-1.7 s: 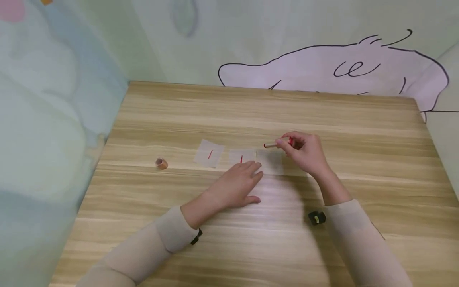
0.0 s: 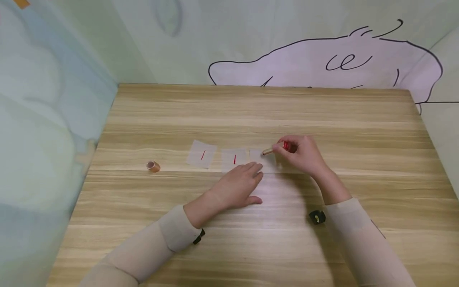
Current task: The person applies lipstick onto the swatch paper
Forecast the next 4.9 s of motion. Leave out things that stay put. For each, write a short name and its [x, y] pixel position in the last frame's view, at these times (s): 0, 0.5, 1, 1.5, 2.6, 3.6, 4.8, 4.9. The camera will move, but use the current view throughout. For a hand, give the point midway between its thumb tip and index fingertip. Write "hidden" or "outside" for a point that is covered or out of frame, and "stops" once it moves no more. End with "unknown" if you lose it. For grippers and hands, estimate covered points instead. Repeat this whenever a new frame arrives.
rose-gold lipstick tube: [275, 149] [273, 151] [273, 151] [272, 154] [273, 157] [274, 152] [266, 148] [264, 148]
right hand: [266, 149] [263, 151] [264, 152] [264, 154] [264, 158] [266, 152] [258, 146] [256, 146]

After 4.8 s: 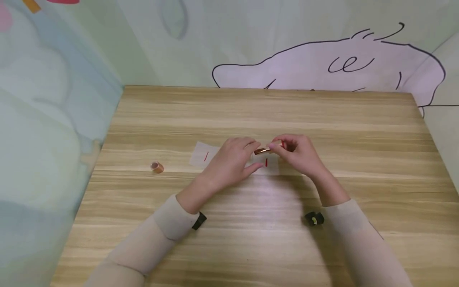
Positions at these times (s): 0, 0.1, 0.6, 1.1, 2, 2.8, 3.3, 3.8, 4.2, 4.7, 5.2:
rose-gold lipstick tube: [268, 149] [266, 149] [262, 150] [260, 153] [257, 153] [257, 150] [256, 150] [259, 150] stops
left hand: [252, 155] [252, 155] [248, 155] [246, 155] [241, 155] [228, 151] [209, 151] [182, 150] [166, 155] [155, 166] [154, 166]
right hand: [261, 147] [259, 148] [252, 150] [253, 149] [249, 155] [250, 153] [250, 152] [253, 152] stops

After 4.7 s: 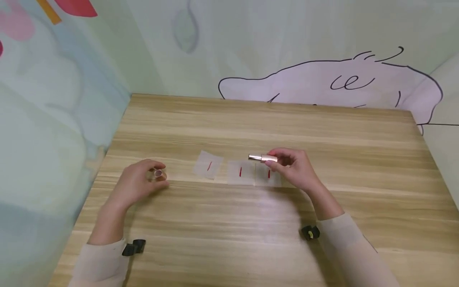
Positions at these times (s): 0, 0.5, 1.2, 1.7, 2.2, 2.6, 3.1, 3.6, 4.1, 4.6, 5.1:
rose-gold lipstick tube: [263, 159] [264, 158] [267, 154] [264, 155] [260, 157] [260, 160] [264, 161] [271, 158] [280, 155] [292, 158] [296, 158]
rose-gold lipstick cap: [160, 174] [158, 177] [185, 166] [224, 161] [234, 161] [243, 162] [246, 161] [262, 154] [280, 149] [294, 152] [298, 152]
left hand: [160, 174] [159, 174] [184, 166] [219, 160] [229, 160] [234, 163] [238, 162] [254, 154] [273, 150] [286, 153] [290, 154]
right hand: [257, 161] [258, 160] [260, 157] [257, 156] [253, 157] [246, 161] [247, 164] [255, 161] [264, 156] [275, 158] [280, 157]

